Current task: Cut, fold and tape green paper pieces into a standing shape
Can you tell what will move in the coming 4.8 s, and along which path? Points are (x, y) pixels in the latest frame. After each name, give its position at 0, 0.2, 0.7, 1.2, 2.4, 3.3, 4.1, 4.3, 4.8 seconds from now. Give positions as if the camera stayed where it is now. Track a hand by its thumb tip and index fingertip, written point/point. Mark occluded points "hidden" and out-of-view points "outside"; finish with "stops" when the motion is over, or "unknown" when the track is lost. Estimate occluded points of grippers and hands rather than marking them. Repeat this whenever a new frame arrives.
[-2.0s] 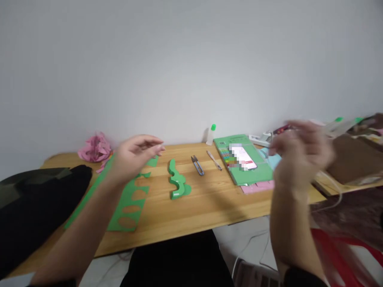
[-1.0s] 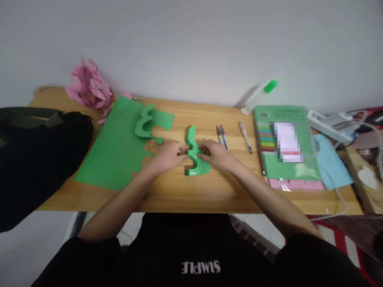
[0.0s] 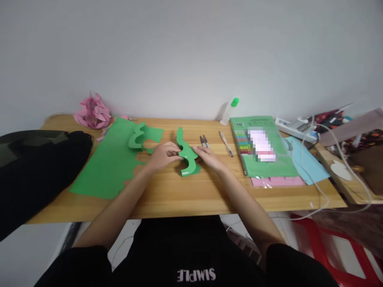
small green paper leaf: hidden (190, 147) (194, 150) (199, 152) (204, 147) (206, 146) (196, 154) (197, 154) (195, 151)
left hand: (184, 157)/(180, 154) (187, 153)/(183, 151) (186, 154)/(181, 151) (182, 148)/(178, 148) (188, 148)/(180, 147) (188, 150)/(178, 150) stops
right hand: (189, 146)/(188, 153) (195, 143)/(190, 150) (194, 152)/(197, 151) (198, 152)/(199, 148) (203, 143)/(204, 150) (204, 145)/(205, 148) (192, 155)/(200, 159) (192, 155)/(200, 159) (199, 146)/(202, 149)

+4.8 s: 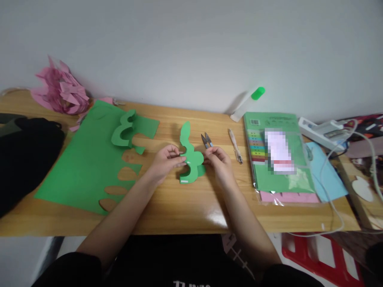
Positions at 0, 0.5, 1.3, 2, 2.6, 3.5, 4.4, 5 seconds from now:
left hand: (189, 159)/(175, 155) (190, 158)/(176, 155) (190, 159)/(175, 156) (193, 161)/(183, 153) (197, 161)/(192, 158) (195, 162)/(189, 157) (195, 161)/(190, 162) (196, 162)/(192, 162)
right hand: (204, 152)/(206, 153) (205, 149)/(204, 152) (199, 155)/(198, 155) (195, 161)/(200, 160) stops

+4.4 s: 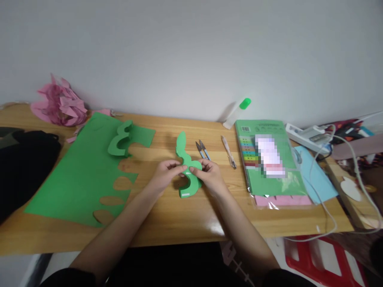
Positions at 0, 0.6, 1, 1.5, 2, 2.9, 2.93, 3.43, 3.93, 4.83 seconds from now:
left hand: (190, 167)/(185, 169) (191, 168)/(187, 169) (191, 168)/(188, 169) (189, 165)/(186, 166) (190, 167)/(186, 171) (188, 165)/(185, 164) (188, 165)/(185, 163) (189, 167)/(179, 163) unknown
right hand: (188, 169)/(193, 169) (190, 169)/(194, 167) (191, 168)/(194, 164) (209, 151)/(201, 158) (191, 168)/(192, 170) (192, 167)/(196, 170) (192, 167)/(196, 170) (193, 165)/(196, 170) (225, 161)/(183, 169) (195, 164)/(186, 168)

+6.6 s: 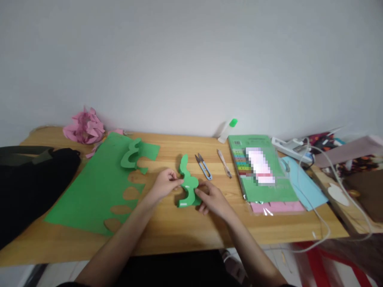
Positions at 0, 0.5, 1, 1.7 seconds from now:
large green paper sheet with cut-out holes: (98, 184) (98, 184) (98, 184) (119, 188)
left hand: (187, 182)/(174, 179) (179, 183)/(177, 183) (121, 156)/(113, 159) (107, 166)/(109, 153)
right hand: (195, 190)/(196, 189) (202, 180)/(203, 182) (205, 188)/(205, 190) (194, 178)/(193, 180)

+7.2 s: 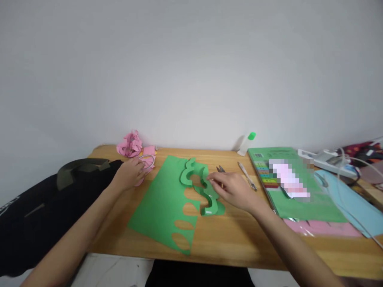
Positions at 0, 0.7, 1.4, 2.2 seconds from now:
thin white tape roll: (147, 163) (177, 152) (197, 152) (192, 157)
left hand: (150, 170)/(147, 172) (173, 150)/(169, 159) (188, 147)/(189, 144) (196, 158)/(194, 149)
right hand: (211, 182)/(206, 184) (209, 165)/(205, 163) (209, 152)/(204, 151) (197, 157)/(198, 164)

